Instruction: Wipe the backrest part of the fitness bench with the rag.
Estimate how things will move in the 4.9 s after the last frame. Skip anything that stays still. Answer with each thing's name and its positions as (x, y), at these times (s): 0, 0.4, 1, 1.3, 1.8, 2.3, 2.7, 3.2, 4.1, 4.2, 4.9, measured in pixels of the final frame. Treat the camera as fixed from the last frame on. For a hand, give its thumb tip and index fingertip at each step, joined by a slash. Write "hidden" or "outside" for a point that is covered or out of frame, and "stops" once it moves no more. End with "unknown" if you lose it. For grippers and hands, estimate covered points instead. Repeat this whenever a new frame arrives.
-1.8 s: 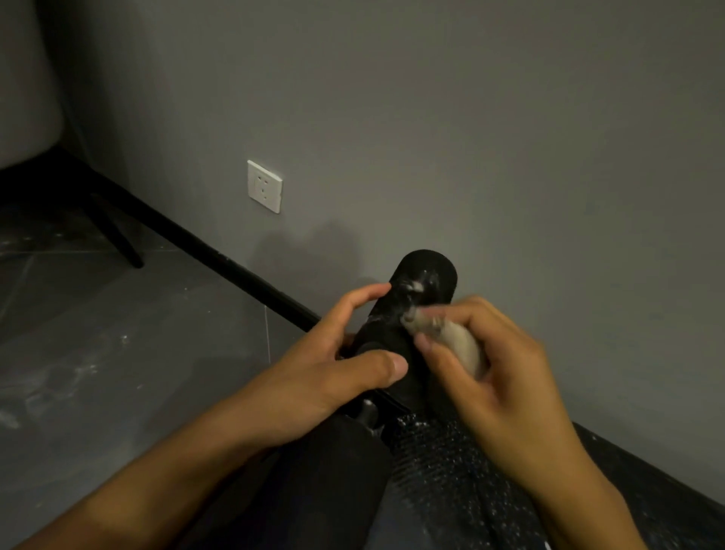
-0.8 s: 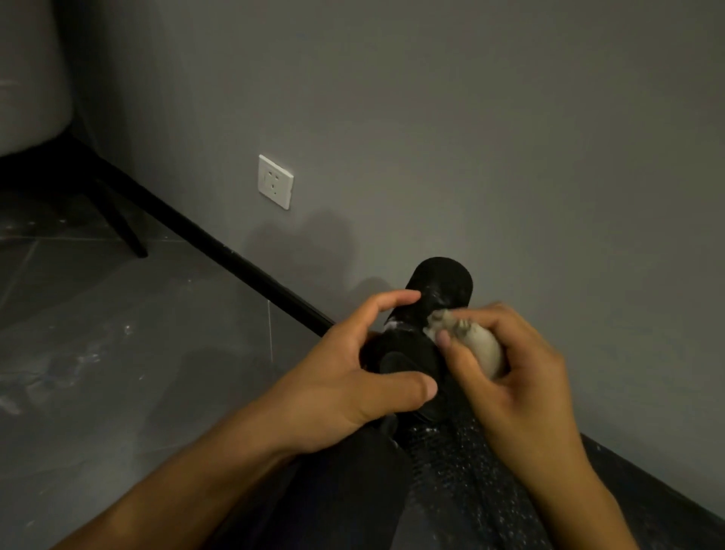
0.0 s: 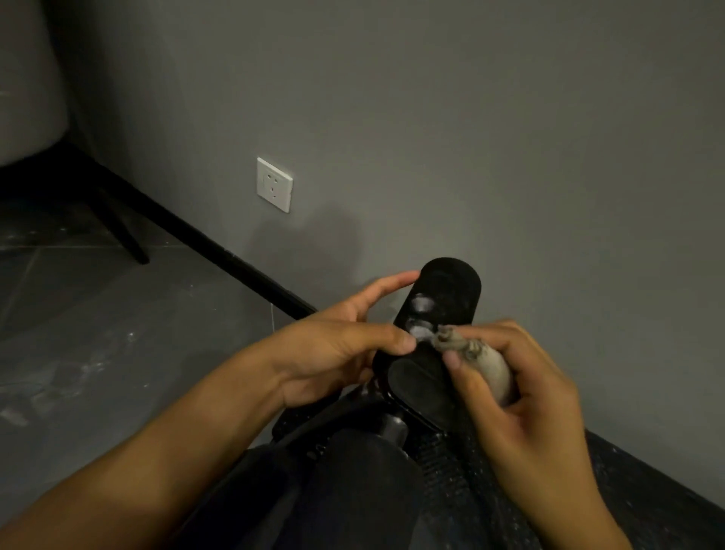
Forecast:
crumpled gray rag: (480, 362) (486, 371) (486, 307) (483, 345) (471, 303) (484, 296) (482, 295) (474, 338) (485, 384) (484, 352) (483, 299)
left hand: (409, 355)/(424, 281) (403, 347)/(427, 277) (412, 351)/(429, 277) (420, 357)/(431, 278) (406, 344)/(431, 278) (421, 349)/(435, 277) (410, 351)/(434, 280) (402, 342)/(433, 280) (399, 342)/(432, 282) (403, 348)/(433, 282) (410, 338)/(441, 276)
right hand: (444, 350)/(443, 335) (452, 362)/(447, 345) (454, 303)/(454, 291) (448, 341)/(446, 330) (443, 304)/(441, 296) (460, 293)/(457, 281) (459, 289)/(459, 282) (446, 334)/(440, 325) (455, 376)/(449, 367) (457, 342)/(452, 334) (455, 295)/(452, 293)

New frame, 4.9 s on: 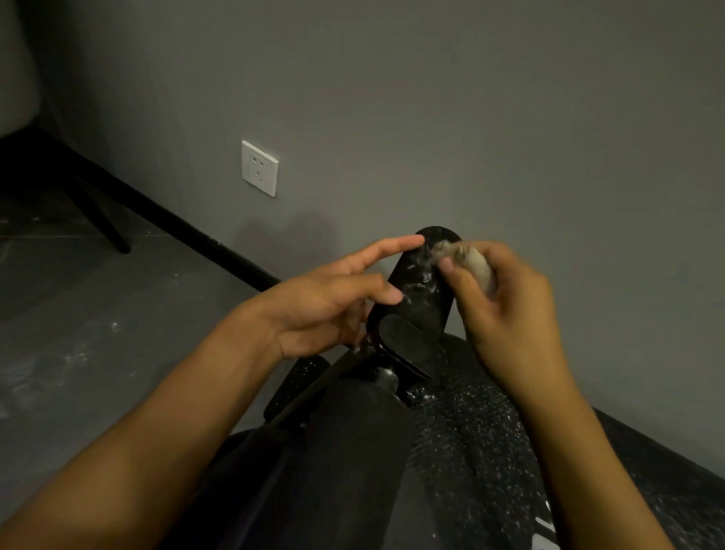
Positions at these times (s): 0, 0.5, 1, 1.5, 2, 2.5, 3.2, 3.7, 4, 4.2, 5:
crumpled gray rag: (468, 264) (463, 306) (462, 292) (461, 258) (447, 258) (452, 282) (454, 247) (458, 241) (462, 246) (448, 242) (455, 233)
left hand: (400, 303)/(428, 246) (415, 309)/(429, 244) (405, 305)/(431, 245) (407, 313)/(433, 248) (406, 312)/(429, 249) (408, 312)/(430, 248) (408, 311)/(429, 246) (408, 311)/(428, 246) (409, 313)/(429, 246) (406, 310)/(425, 246) (413, 308)/(427, 246)
right hand: (441, 261)/(439, 260) (432, 299)/(426, 292) (430, 288)/(430, 280) (429, 260)/(431, 252) (423, 258)/(420, 250) (426, 280)/(422, 274) (426, 247)/(429, 244) (431, 238)/(432, 239) (430, 244)/(433, 248) (424, 240)/(425, 244) (433, 231)/(435, 236)

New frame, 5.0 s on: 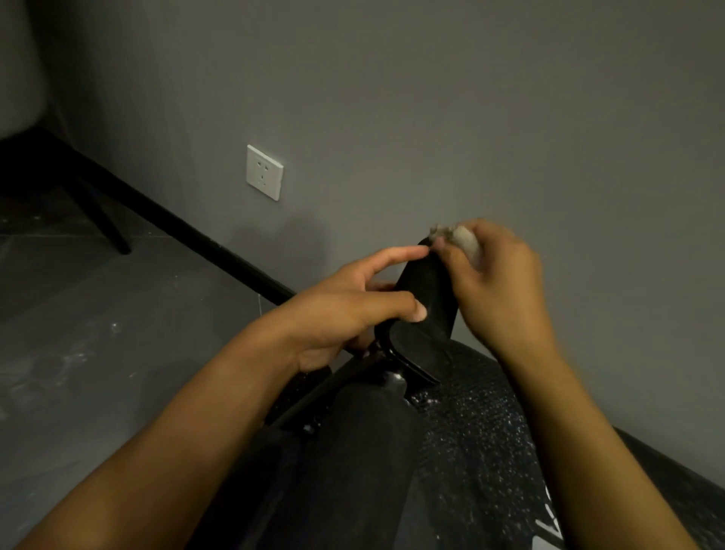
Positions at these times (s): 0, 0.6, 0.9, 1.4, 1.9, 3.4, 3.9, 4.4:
crumpled gray rag: (460, 242) (470, 309) (472, 296) (460, 258) (449, 297) (466, 246) (461, 305) (459, 272)
left hand: (419, 314)/(433, 254) (409, 317)/(418, 254) (419, 317)/(427, 251) (401, 316)/(423, 252) (401, 312)/(418, 251) (439, 330)/(432, 244) (403, 316)/(424, 250) (410, 318)/(428, 249)
right hand: (438, 239)/(441, 244) (442, 311)/(434, 301) (443, 297)/(436, 287) (432, 259)/(436, 256) (419, 298)/(413, 295) (447, 248)/(443, 246) (431, 307)/(425, 304) (436, 275)/(432, 268)

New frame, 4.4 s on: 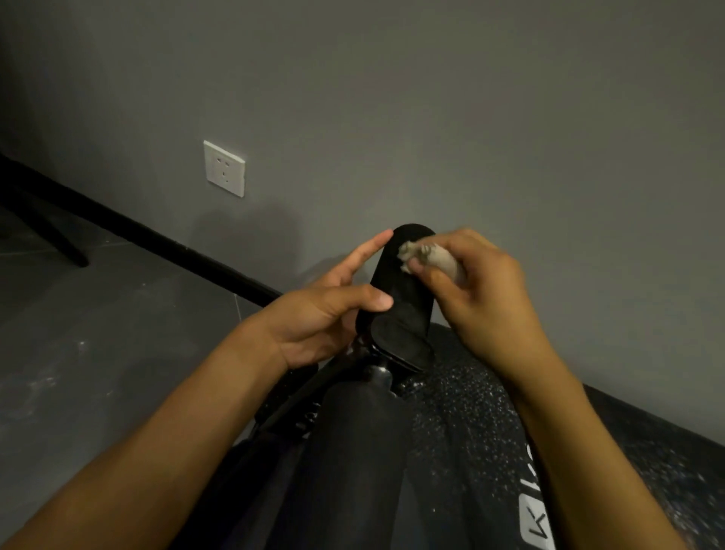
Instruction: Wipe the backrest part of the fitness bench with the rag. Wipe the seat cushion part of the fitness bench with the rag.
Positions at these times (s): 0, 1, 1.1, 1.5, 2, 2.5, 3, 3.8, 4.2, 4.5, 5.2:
crumpled gray rag: (433, 260) (531, 430) (514, 432) (421, 447) (416, 472) (420, 410) (421, 337) (406, 411) (397, 460) (388, 505) (430, 522)
left hand: (390, 309)/(401, 238) (391, 306)/(427, 261) (430, 376)/(464, 322) outside/(462, 431) (430, 539)/(461, 426) (428, 472)/(457, 386) (432, 481)/(460, 396) (429, 501)/(456, 407) (418, 508)/(437, 420) (405, 485)/(432, 423) (424, 497)/(433, 423)
right hand: (411, 264)/(406, 258) (500, 416)/(516, 404) (483, 420)/(494, 410) (409, 456)/(401, 416) (413, 475)/(403, 446) (421, 408)/(414, 393) (421, 336)/(425, 332) (378, 476)/(371, 459) (391, 529)/(380, 502) (388, 509)/(382, 481) (413, 523)/(411, 494)

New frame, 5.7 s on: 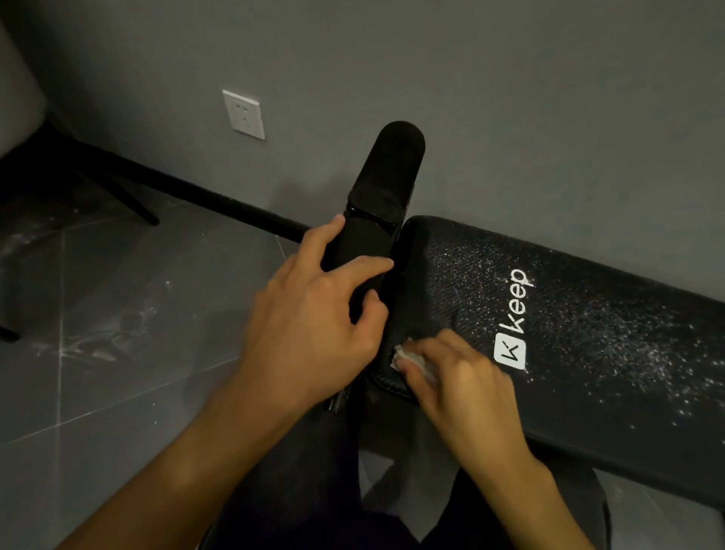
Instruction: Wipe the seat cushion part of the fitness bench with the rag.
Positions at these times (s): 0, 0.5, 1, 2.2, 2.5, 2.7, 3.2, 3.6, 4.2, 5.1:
crumpled gray rag: (412, 362) (408, 347) (435, 340) (438, 325) (438, 327) (429, 290) (422, 293) (431, 269) (430, 273) (432, 236)
left hand: (375, 295)/(392, 256) (376, 298)/(392, 257) (428, 422)/(450, 409) (425, 379)/(408, 297) (424, 377)/(408, 297) (424, 377)/(405, 295) (424, 376)/(404, 293) (426, 373)/(403, 291) (442, 320)/(419, 260) (441, 317)/(419, 256)
right hand: (398, 362)/(404, 353) (394, 346)/(405, 340) (422, 340)/(431, 326) (425, 321)/(432, 316) (423, 325)/(433, 319) (419, 287)/(429, 279) (413, 295)/(416, 270) (427, 267)/(438, 270) (424, 269)/(427, 265) (433, 231)/(436, 227)

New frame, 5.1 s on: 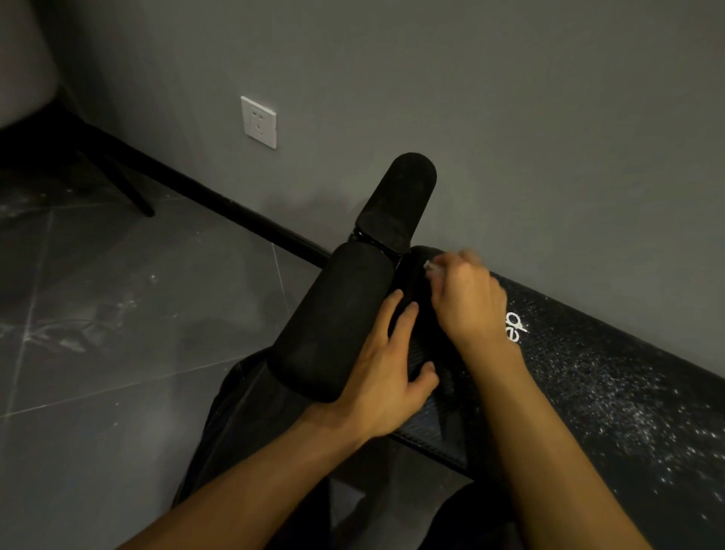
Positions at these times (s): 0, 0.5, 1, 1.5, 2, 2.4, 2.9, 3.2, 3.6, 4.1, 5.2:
crumpled gray rag: (433, 269) (440, 351) (439, 419) (463, 419) (464, 433) (456, 421) (460, 372) (454, 391) (457, 379) (456, 329) (450, 297)
left hand: (434, 354)/(419, 288) (427, 353)/(421, 294) (411, 343)/(420, 305) (412, 357)/(428, 330) (423, 371)/(437, 345) (421, 366)/(430, 336) (421, 367)/(429, 337) (421, 366)/(429, 336) (423, 367)/(426, 335) (425, 370)/(422, 328) (428, 370)/(422, 323)
right hand: (435, 265)/(438, 261) (432, 347)/(434, 339) (418, 419)/(433, 418) (443, 419)/(450, 410) (447, 433)/(450, 419) (443, 418)/(443, 407) (453, 370)/(455, 359) (442, 388)/(446, 377) (445, 373)/(448, 364) (449, 325)/(457, 313) (441, 291)/(448, 282)

